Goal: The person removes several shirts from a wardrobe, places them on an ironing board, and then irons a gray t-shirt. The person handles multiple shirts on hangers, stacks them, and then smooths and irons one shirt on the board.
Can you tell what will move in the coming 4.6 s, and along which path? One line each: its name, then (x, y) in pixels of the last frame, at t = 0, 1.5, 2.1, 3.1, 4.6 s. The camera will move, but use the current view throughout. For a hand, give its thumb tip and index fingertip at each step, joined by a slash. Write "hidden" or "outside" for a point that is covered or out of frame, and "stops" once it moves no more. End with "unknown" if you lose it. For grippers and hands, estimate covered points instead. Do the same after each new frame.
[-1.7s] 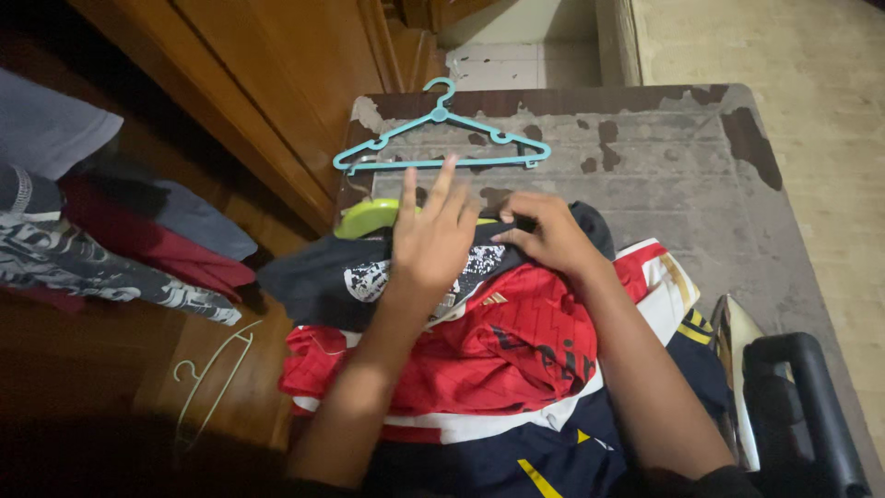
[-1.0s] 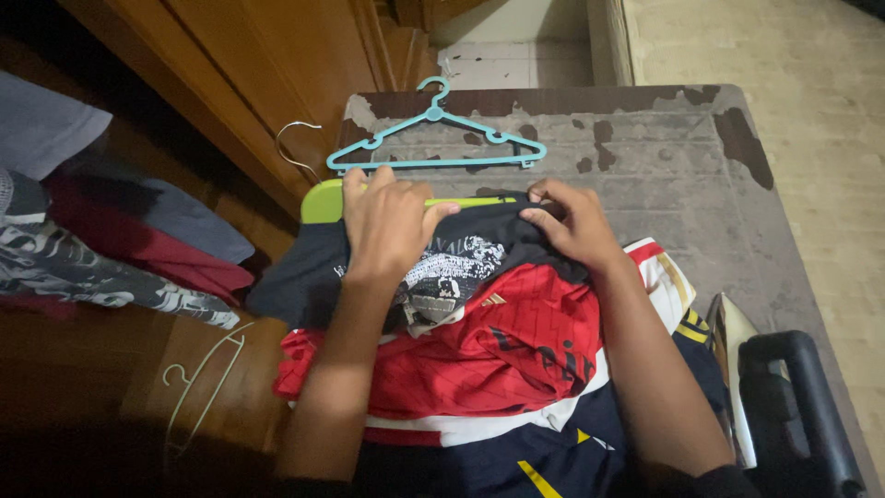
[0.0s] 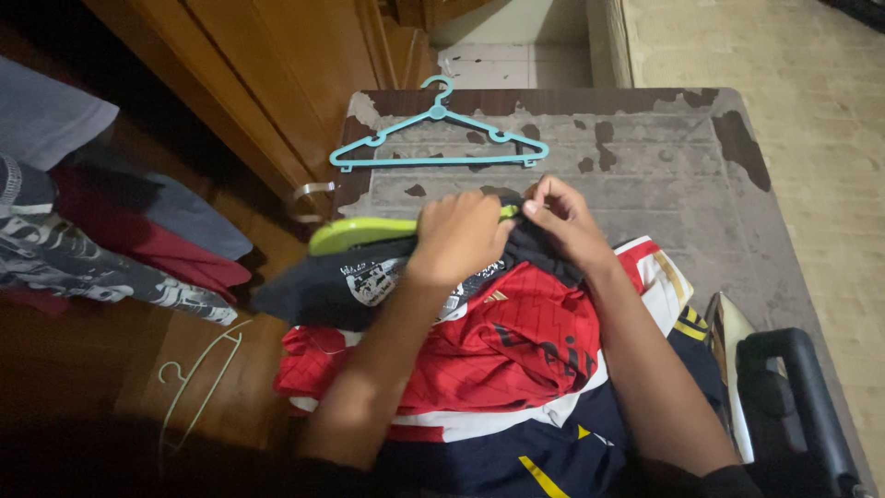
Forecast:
lime green hanger: (336, 235) (298, 226) (374, 158) (175, 20) outside
black graphic t-shirt: (404, 277) (423, 278) (436, 256) (433, 269) (433, 269)
left hand: (498, 227)/(485, 220) (486, 215)/(463, 214) (318, 216)/(295, 191) (78, 275)/(97, 224) outside
right hand: (526, 208)/(538, 207) (508, 222)/(498, 199) (555, 184)/(547, 174) (503, 126)/(491, 123) outside

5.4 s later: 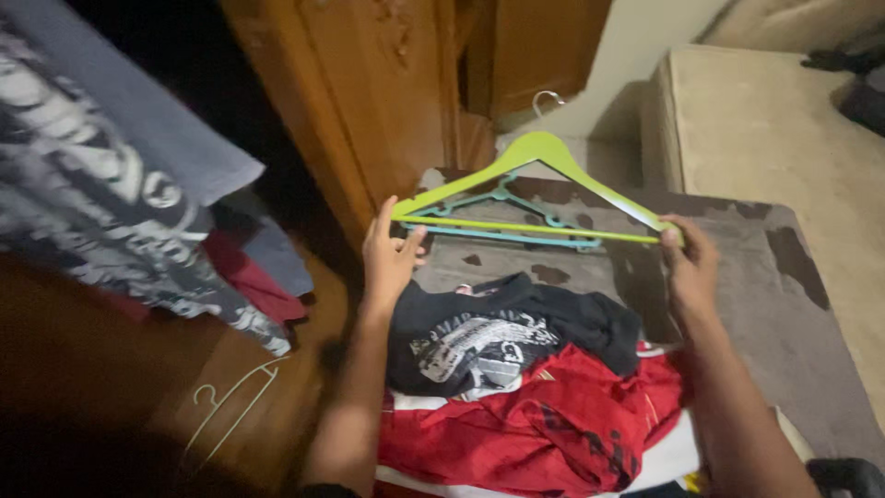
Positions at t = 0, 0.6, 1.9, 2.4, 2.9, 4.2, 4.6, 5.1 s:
lime green hanger: (539, 149) (514, 172) (520, 175) (530, 182) stops
black-and-white patterned shirt: (83, 208) (83, 208) (83, 208) (83, 208) (83, 208) (365, 152) (497, 243) (512, 318)
dark brown wooden hanger: hidden hidden hidden hidden hidden outside (593, 21) (597, 185)
left hand: (420, 231)/(397, 200) (453, 242)/(438, 221) (444, 235)/(444, 207) (208, 210)/(218, 210) outside (218, 236)/(210, 242) (389, 319)/(387, 311) (439, 232)/(454, 220)
right hand: (664, 232)/(663, 221) (636, 228)/(628, 230) (628, 222)/(643, 215) (445, 164)/(451, 139) outside (518, 82)/(492, 54) (715, 195)/(680, 189) (728, 275)/(703, 270)

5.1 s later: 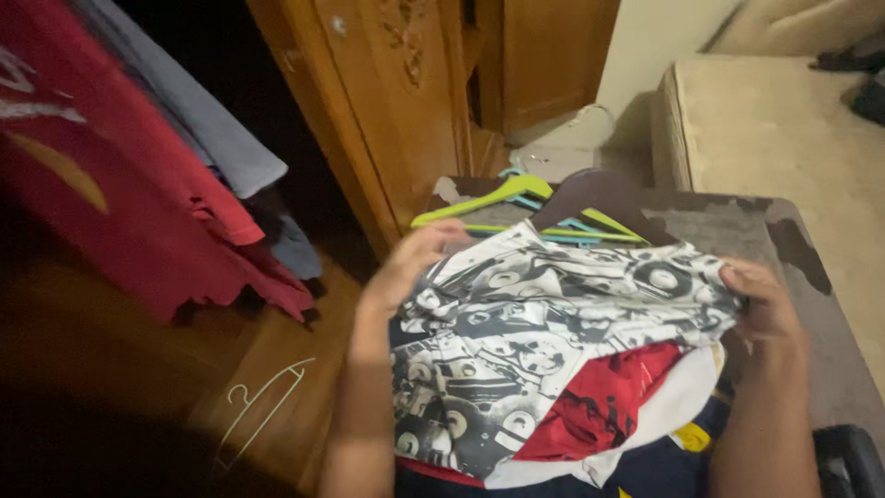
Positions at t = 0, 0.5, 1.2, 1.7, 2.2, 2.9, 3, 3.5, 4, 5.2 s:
black-and-white patterned shirt: (519, 325) (507, 366) (508, 365) (514, 359) (507, 366) (510, 355) (510, 358) (504, 353) (492, 368) (496, 375)
dark brown wooden hanger: (595, 191) (610, 244) (641, 235) (644, 236) (609, 239) (507, 218) (480, 229) (446, 237) (468, 253) (514, 243)
left hand: (436, 241)/(451, 229) (511, 305)/(506, 299) (467, 281)/(458, 291) (476, 293)/(472, 296) (499, 293)/(498, 277) (472, 272)/(469, 255) (477, 263)/(470, 249) (440, 252)/(436, 256) (458, 270)/(453, 267) (484, 271)/(480, 257)
right hand: (730, 273)/(707, 270) (612, 276)/(625, 225) (627, 254)/(656, 211) (634, 252)/(663, 217) (599, 259)/(623, 211) (663, 250)/(651, 252) (652, 251)/(640, 256) (677, 250)/(676, 268) (632, 269)/(631, 261) (589, 277)/(597, 259)

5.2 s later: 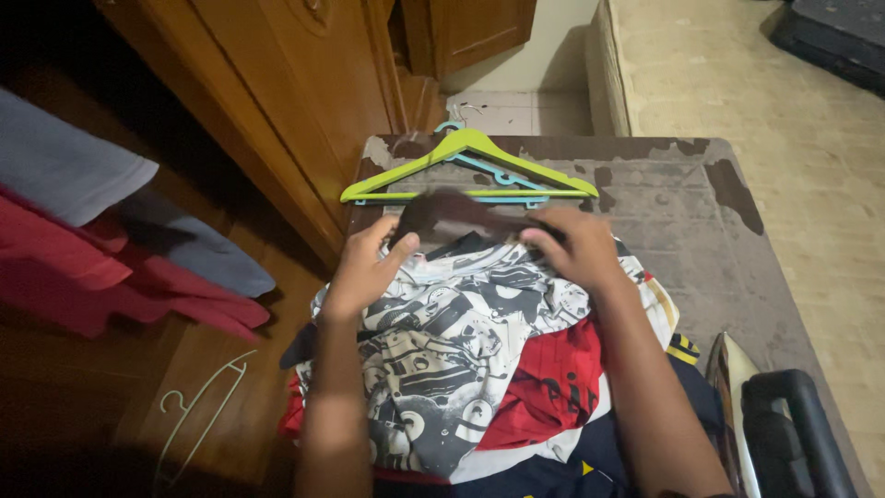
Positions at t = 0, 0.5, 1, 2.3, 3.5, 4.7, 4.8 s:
dark brown wooden hanger: (442, 209) (576, 84) (466, 88) (442, 111) stops
left hand: (416, 241)/(410, 227) (365, 259)/(362, 251) (373, 193)/(358, 165) (408, 267)/(404, 253) outside outside outside
right hand: (526, 235)/(534, 214) (636, 171)/(641, 168) (539, 155)/(551, 142) (468, 283)/(459, 255) outside outside outside

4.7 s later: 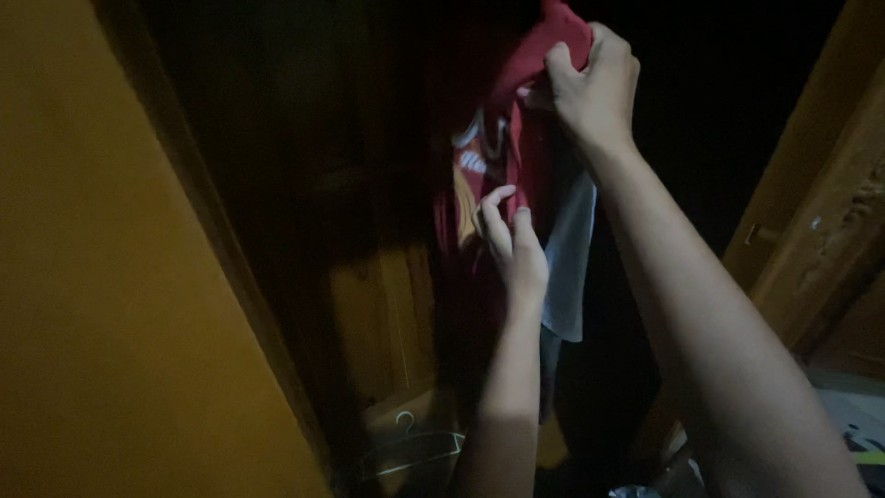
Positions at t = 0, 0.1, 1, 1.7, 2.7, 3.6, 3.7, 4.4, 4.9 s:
red t-shirt with orange and white print: (491, 180) (495, 186) (884, 398) outside outside outside outside outside outside
left hand: (522, 208)/(513, 189) (524, 209)/(510, 191) (767, 368)/(718, 307) outside outside (833, 490)/(819, 495) (828, 487)/(814, 497) outside outside
right hand: (560, 43)/(561, 49) (567, 44)/(564, 46) outside outside outside outside outside outside outside

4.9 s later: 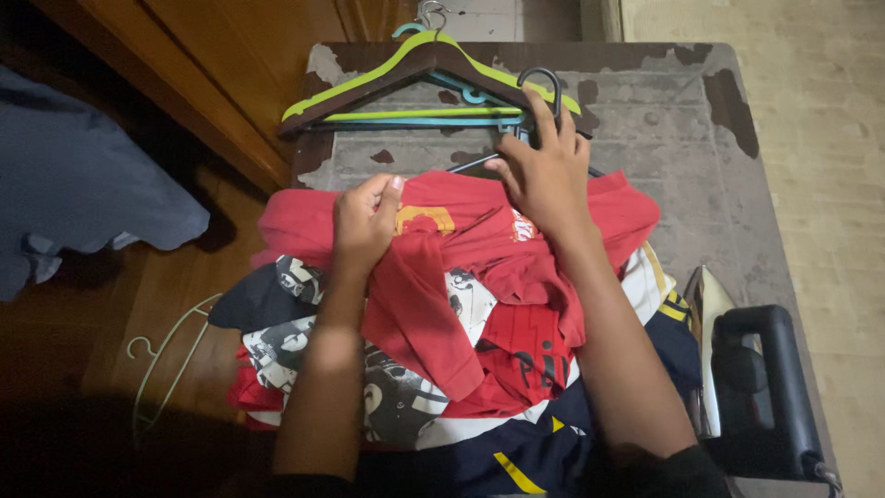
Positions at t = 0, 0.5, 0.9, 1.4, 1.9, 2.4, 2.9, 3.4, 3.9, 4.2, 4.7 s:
red t-shirt with orange and white print: (460, 249) (461, 245) (455, 260) (437, 258) stops
black plastic hanger: (523, 138) (554, 126) (530, 140) (459, 100) (415, 86) (240, 59) outside hidden hidden hidden hidden
gray slogan t-shirt: (76, 173) (76, 173) (76, 173) (76, 173) (76, 173) (76, 173) (76, 173) (76, 173) (76, 173) (76, 173) outside
left hand: (398, 182)/(399, 193) (402, 194)/(405, 193) (386, 181)/(394, 173) (313, 169)/(335, 169) (258, 173)/(287, 171) (75, 176)/(131, 173) outside outside outside outside outside
right hand: (487, 167)/(500, 152) (547, 128)/(558, 121) (509, 154)/(520, 136) (529, 144)/(549, 105) (557, 125)/(538, 119) (456, 112)/(426, 117) outside unknown

